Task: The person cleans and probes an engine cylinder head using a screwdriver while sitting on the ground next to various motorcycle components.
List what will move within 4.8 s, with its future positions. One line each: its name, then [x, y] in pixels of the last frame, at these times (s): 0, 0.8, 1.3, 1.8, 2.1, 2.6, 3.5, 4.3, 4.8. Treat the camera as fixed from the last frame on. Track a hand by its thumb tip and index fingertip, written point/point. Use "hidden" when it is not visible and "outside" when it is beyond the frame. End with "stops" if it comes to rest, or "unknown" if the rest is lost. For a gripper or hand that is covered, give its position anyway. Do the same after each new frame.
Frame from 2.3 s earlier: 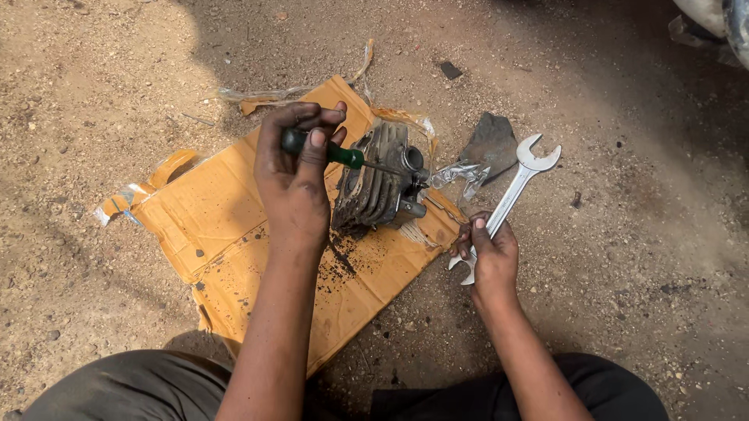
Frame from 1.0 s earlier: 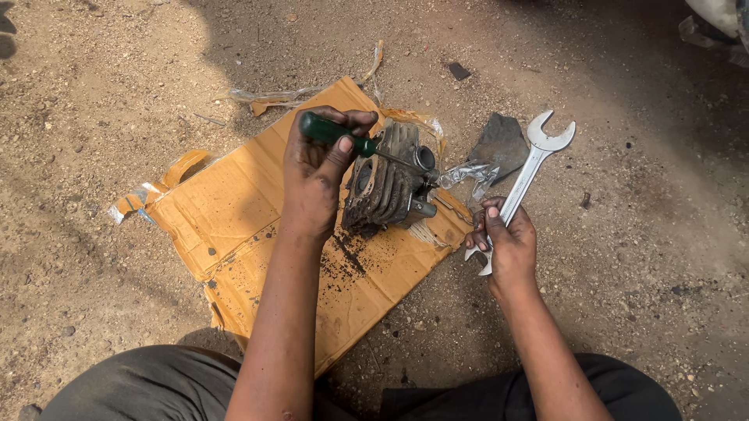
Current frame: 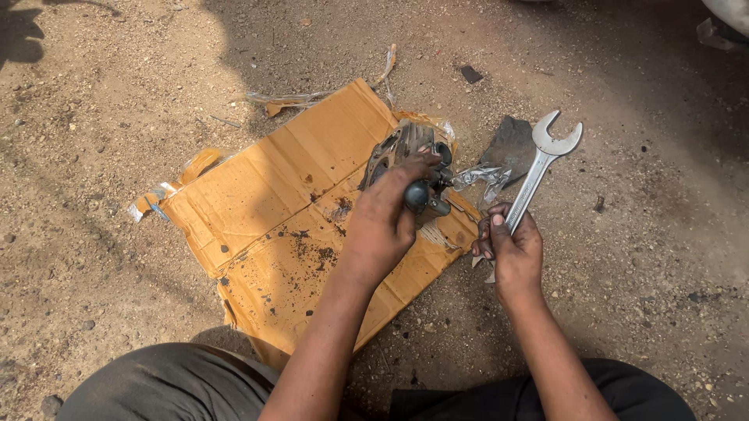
green-handled screwdriver: [418, 195] [275, 167] [426, 180] [498, 201] [520, 210] [450, 232] [406, 259] [449, 221] [413, 230]
silver open-ended wrench: [525, 193] [477, 203] [473, 225] stops
finned engine cylinder head: [401, 166] [401, 166] [401, 166] [406, 173] [409, 173] [406, 170] [412, 180] [408, 171] [407, 171]
left hand: [414, 199]/[426, 171] [288, 157]/[271, 150] [437, 171]/[430, 147] [420, 226]/[374, 158] [422, 221]/[378, 154] [420, 221]/[376, 151] [391, 221]/[387, 161] [424, 218]/[385, 151] [400, 209]/[382, 163]
right hand: [494, 216]/[489, 216] [474, 230]/[481, 222] [446, 239]/[433, 238] [492, 208]/[482, 219] [482, 203]/[476, 195] [432, 216]/[432, 211] [392, 238]/[399, 227] [435, 194]/[436, 211] [404, 210]/[408, 211]

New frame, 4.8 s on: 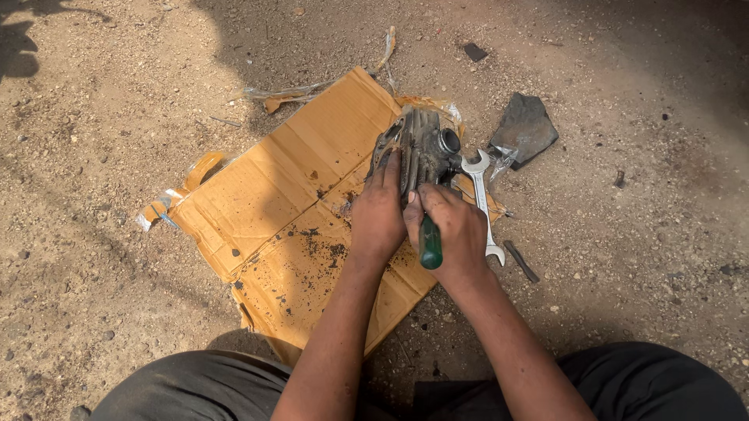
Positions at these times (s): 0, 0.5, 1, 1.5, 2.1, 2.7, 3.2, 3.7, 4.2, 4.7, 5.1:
green-handled screwdriver: [426, 220] [421, 241] [420, 242] [417, 230] [444, 227] [451, 237] [428, 231] [427, 247] [424, 257] [420, 242] [420, 253]
finned engine cylinder head: [414, 158] [414, 160] [416, 160] [414, 157] [428, 182] [428, 182] [405, 180] [416, 176] [405, 183] [396, 171] [401, 182]
left hand: [410, 198]/[387, 151] [390, 200]/[384, 161] [395, 198]/[373, 154] [402, 207]/[371, 149] [474, 294]/[461, 245] [455, 273]/[445, 246] [406, 124]/[405, 118] [406, 118]/[404, 107] [402, 118]/[403, 106] [386, 102]/[387, 118] [391, 105]/[399, 123]
right hand: [414, 201]/[419, 200] [404, 222]/[415, 224] [400, 225]/[416, 228] [394, 232]/[410, 223] [423, 220]/[429, 220] [456, 237]/[441, 233] [421, 237]/[415, 242] [412, 250]/[420, 259] [416, 260]/[421, 265] [424, 253]/[460, 228] [397, 256]/[469, 204]

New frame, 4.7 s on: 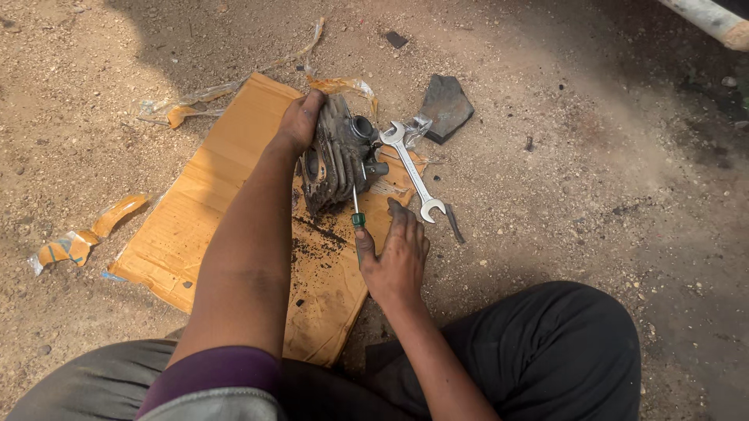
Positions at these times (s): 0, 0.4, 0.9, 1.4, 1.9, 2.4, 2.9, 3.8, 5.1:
green-handled screwdriver: [358, 220] [352, 226] [326, 228] [332, 257] [440, 146] [384, 98] [407, 106] [439, 83] [411, 164]
finned engine cylinder head: [339, 158] [346, 168] [349, 176] [347, 159] [348, 157] [352, 165] [351, 165] [350, 156] [345, 159]
left hand: [321, 92]/[327, 108] [328, 95]/[340, 112] [325, 101]/[333, 115] [326, 91]/[338, 110] [321, 92]/[329, 110] [313, 103]/[322, 121] stops
right hand: [361, 228]/[396, 204] [330, 230]/[395, 179] [309, 240]/[364, 195] [302, 280]/[296, 261] [482, 102]/[464, 103] [444, 45]/[413, 69] [470, 65]/[437, 82] [517, 66]/[466, 82] [433, 182]/[436, 171]

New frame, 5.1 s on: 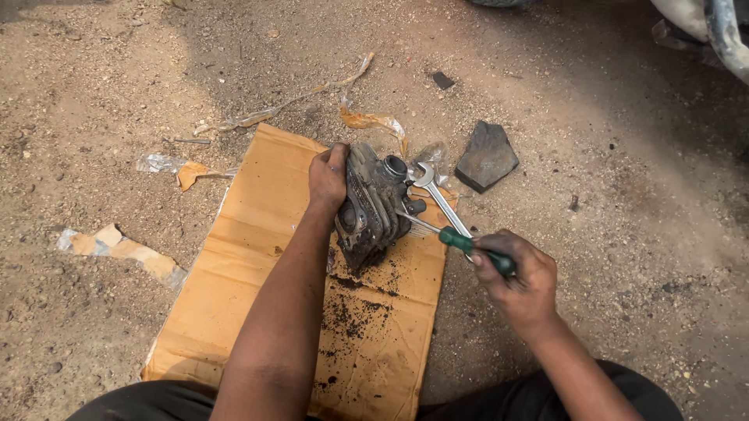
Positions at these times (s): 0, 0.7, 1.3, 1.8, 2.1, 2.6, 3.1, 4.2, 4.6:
green-handled screwdriver: [449, 236] [451, 208] [457, 206] [433, 218] [471, 209] [447, 207] [414, 153] [476, 155] [497, 128]
left hand: [345, 145]/[354, 158] [341, 138]/[350, 151] [347, 140]/[353, 151] [346, 140]/[352, 151] [347, 140]/[353, 152] [346, 140]/[352, 152] [342, 142]/[350, 153] [344, 140]/[341, 141] [346, 143]/[344, 143]
right hand: [471, 260]/[475, 247] [480, 214]/[491, 213] [492, 198]/[508, 202] [458, 218]/[471, 219] [506, 216]/[526, 216] [470, 221]/[487, 203] [413, 142]/[420, 142] [593, 121]/[512, 149] [586, 83]/[518, 126]

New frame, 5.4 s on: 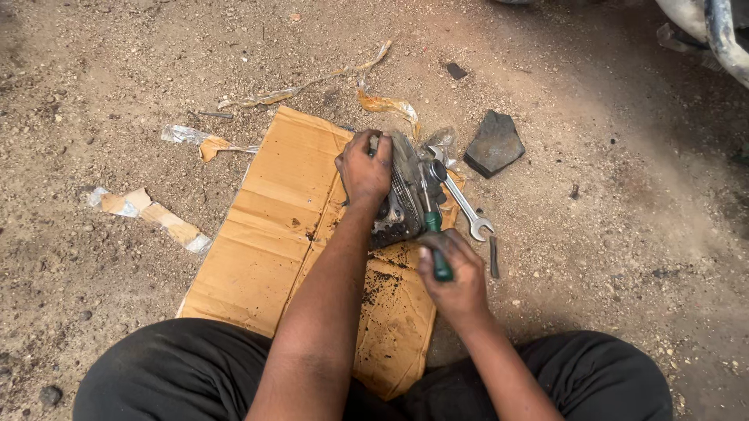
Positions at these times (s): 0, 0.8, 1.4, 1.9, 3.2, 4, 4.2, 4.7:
green-handled screwdriver: [432, 220] [500, 205] [462, 227] [439, 232] [442, 232] [442, 238] [428, 220] [454, 194]
left hand: [384, 133]/[376, 130] [388, 135]/[382, 134] [366, 127]/[371, 129] [363, 125]/[368, 129] [361, 122]/[367, 128] [361, 129]/[368, 131] [362, 130]/[371, 134] [392, 159]/[349, 155]
right hand: [428, 244]/[429, 232] [501, 227]/[514, 225] [472, 240]/[482, 241] [442, 250]/[447, 245] [456, 242]/[453, 249] [448, 243]/[450, 254] [433, 232]/[430, 239] [444, 202]/[445, 201]

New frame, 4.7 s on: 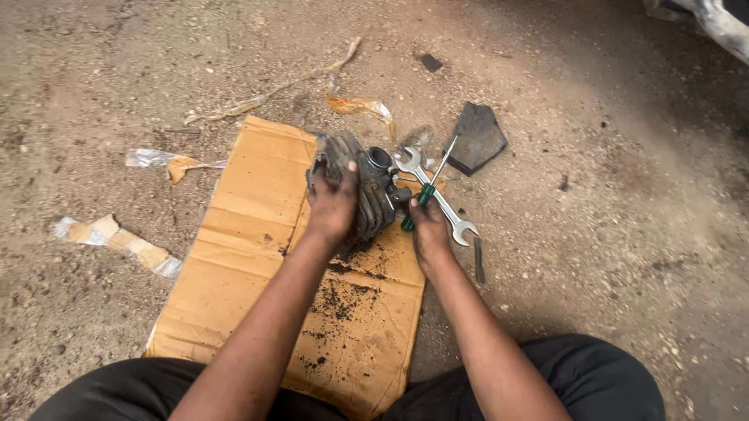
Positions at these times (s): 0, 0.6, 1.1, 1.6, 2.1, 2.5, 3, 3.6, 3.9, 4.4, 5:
green-handled screwdriver: [427, 191] [376, 200] [378, 210] [463, 178] [427, 193] [479, 214] [479, 253] hidden hidden hidden hidden
silver open-ended wrench: [439, 199] [439, 199] [439, 199] [439, 199] [439, 199] [439, 199] [439, 199] [531, 93] [572, 40] [359, 296] [359, 296]
finned engine cylinder head: [360, 191] [304, 232] [303, 236] [351, 169] [365, 206] [381, 223] [234, 167] [90, 270] [51, 288] [73, 285] [76, 286]
brown cardboard sheet: [293, 265] [293, 265] [293, 265] [293, 265] [293, 265] [293, 265] [296, 258] [348, 218] [347, 193] [347, 187] [428, 138]
left hand: [351, 166]/[311, 165] [236, 199]/[273, 192] [245, 187]/[275, 189] [282, 131]/[314, 138] [356, 180]/[335, 201] [402, 211]/[360, 207] [211, 127]/[186, 156] [25, 244]/outside outside outside outside
right hand: [416, 201]/[417, 200] [362, 215]/[363, 215] [367, 217]/[367, 221] [424, 182]/[421, 183] [411, 193]/[406, 197] [464, 212]/[476, 209] [388, 262]/[401, 265] [477, 197]/[480, 195] [483, 192]/[500, 183] [477, 190]/[500, 186] [525, 171]/[588, 172]

